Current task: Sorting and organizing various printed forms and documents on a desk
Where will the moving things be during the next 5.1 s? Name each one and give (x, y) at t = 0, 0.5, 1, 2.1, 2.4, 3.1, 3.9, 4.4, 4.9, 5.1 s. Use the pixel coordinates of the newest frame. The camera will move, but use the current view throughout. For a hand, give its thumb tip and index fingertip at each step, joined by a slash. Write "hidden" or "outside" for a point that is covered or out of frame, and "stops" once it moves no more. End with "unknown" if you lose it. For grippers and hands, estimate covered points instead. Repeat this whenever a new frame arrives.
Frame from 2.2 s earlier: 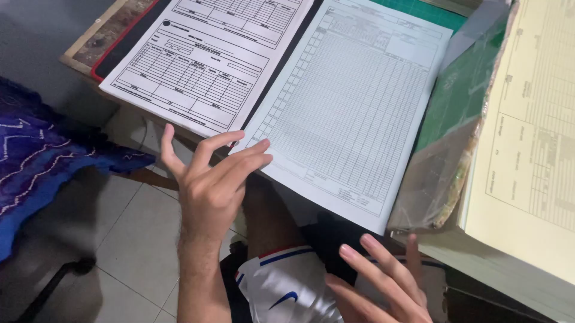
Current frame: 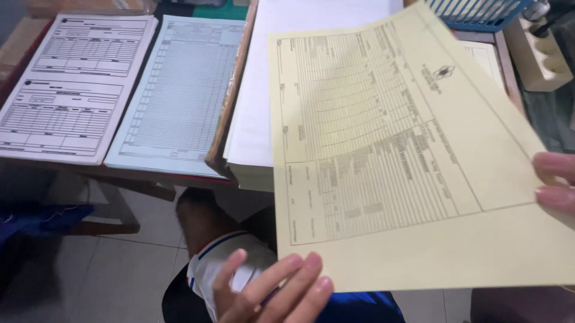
yellow printed form: (395, 157) (550, 117) (503, 110) (476, 110) (476, 110) (482, 124) stops
blank white sheet: (261, 81) (261, 81) (261, 81) (261, 81) (261, 81) (261, 81) (261, 81) (318, 116) (265, 185) (277, 198)
left hand: (326, 283)/(326, 280) (522, 260)/(526, 252) (488, 211)/(487, 209) (459, 190)/(446, 180) (443, 182)/(443, 179) (464, 199)/(442, 179) (414, 221)/(419, 224) (298, 193)/(311, 195) (223, 267)/(239, 269) (209, 275)/(210, 285)

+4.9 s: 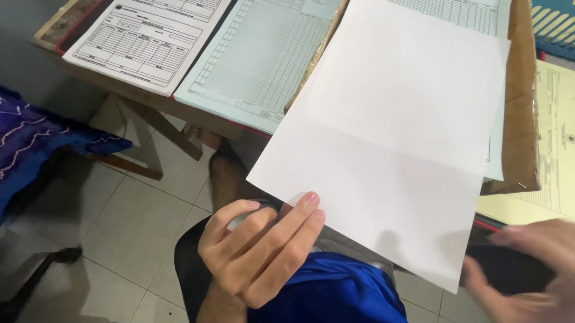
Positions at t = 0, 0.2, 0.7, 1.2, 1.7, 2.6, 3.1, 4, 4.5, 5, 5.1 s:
blank white sheet: (395, 135) (384, 157) (257, 139) (137, 76) (137, 35) (141, 27) (143, 26) (151, 25) stops
light blue grid form: (458, 13) (458, 13) (458, 13) (458, 13) (458, 13) (458, 13) (458, 13) (458, 13) (458, 13) (417, 73) (419, 75)
left hand: (311, 208)/(319, 216) (292, 213)/(292, 221) (121, 222)/(125, 220) (53, 105)/(47, 105) (69, 69)/(70, 64) (63, 56)/(46, 37) (51, 41)/(62, 42) (50, 53)/(48, 46) (247, 125)/(230, 102) (351, 124)/(349, 135) (355, 126)/(352, 131)

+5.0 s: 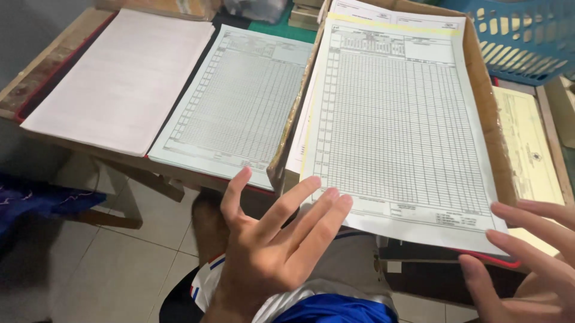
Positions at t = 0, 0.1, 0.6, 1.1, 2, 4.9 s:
light blue grid form: (400, 135) (403, 138) (401, 130) (226, 116) (227, 116) (210, 106)
yellow printed form: (391, 24) (391, 24) (391, 24) (391, 24) (391, 24) (555, 181)
left hand: (343, 198)/(342, 209) (347, 198)/(345, 205) (358, 167)/(359, 171) (148, 173)/(141, 185) (147, 178)/(154, 156) (573, 267)/outside
right hand: (471, 245)/(497, 236) (457, 241)/(484, 227) (437, 239)/(451, 227) (328, 201)/(319, 214) (235, 201)/(225, 201) outside

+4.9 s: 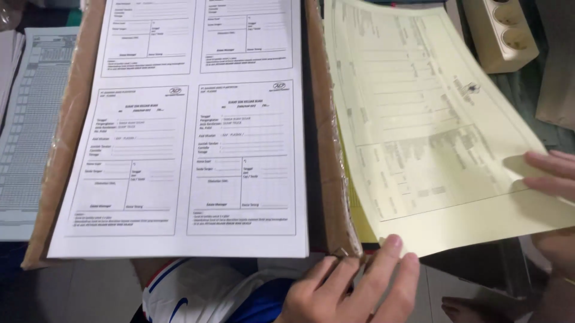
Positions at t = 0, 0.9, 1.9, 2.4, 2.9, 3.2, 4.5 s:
yellow printed form: (431, 130) (407, 129) (398, 130) (403, 148) stops
white four-panel form: (189, 99) (189, 99) (189, 99) (189, 99) (189, 99) (189, 99) (208, 113)
left hand: (397, 266)/(411, 258) (414, 233)/(401, 227) (376, 223)/(391, 224) (378, 235)/(390, 224) (365, 248)/(377, 236) outside/(358, 296) (47, 320)/(85, 298)
right hand: (533, 215)/(531, 181) (500, 206)/(479, 173) (453, 21)/(435, 16) (406, 36)/(405, 29) (331, 107)/(340, 45) (342, 100)/(350, 45) (370, 65)/(369, 21)

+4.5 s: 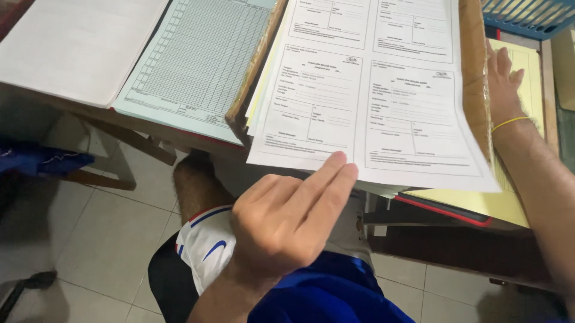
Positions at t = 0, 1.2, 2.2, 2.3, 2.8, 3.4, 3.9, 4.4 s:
white four-panel form: (368, 76) (115, 65) (21, 71) (14, 71) (100, 68) (47, 69) (42, 74) (29, 67)
left hand: (332, 171)/(346, 167) (35, 159)/(23, 165) outside outside outside outside outside outside
right hand: (467, 81)/(477, 43) outside unknown

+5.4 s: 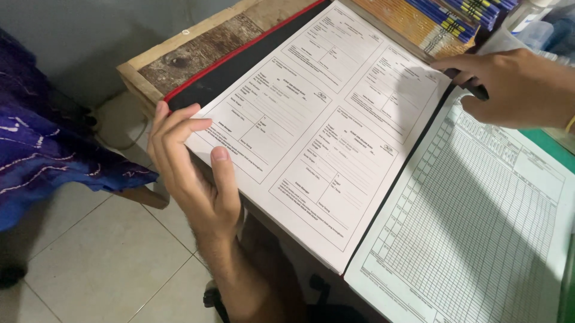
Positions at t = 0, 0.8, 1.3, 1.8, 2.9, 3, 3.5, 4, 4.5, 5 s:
light blue grid form: hidden hidden hidden hidden hidden hidden hidden outside (466, 252) (470, 246)
left hand: (215, 149)/(210, 126) (221, 147)/(216, 120) outside/(293, 279) unknown
right hand: (465, 99)/(432, 59) (418, 104)/(389, 89) (398, 147)/(396, 109) outside outside unknown

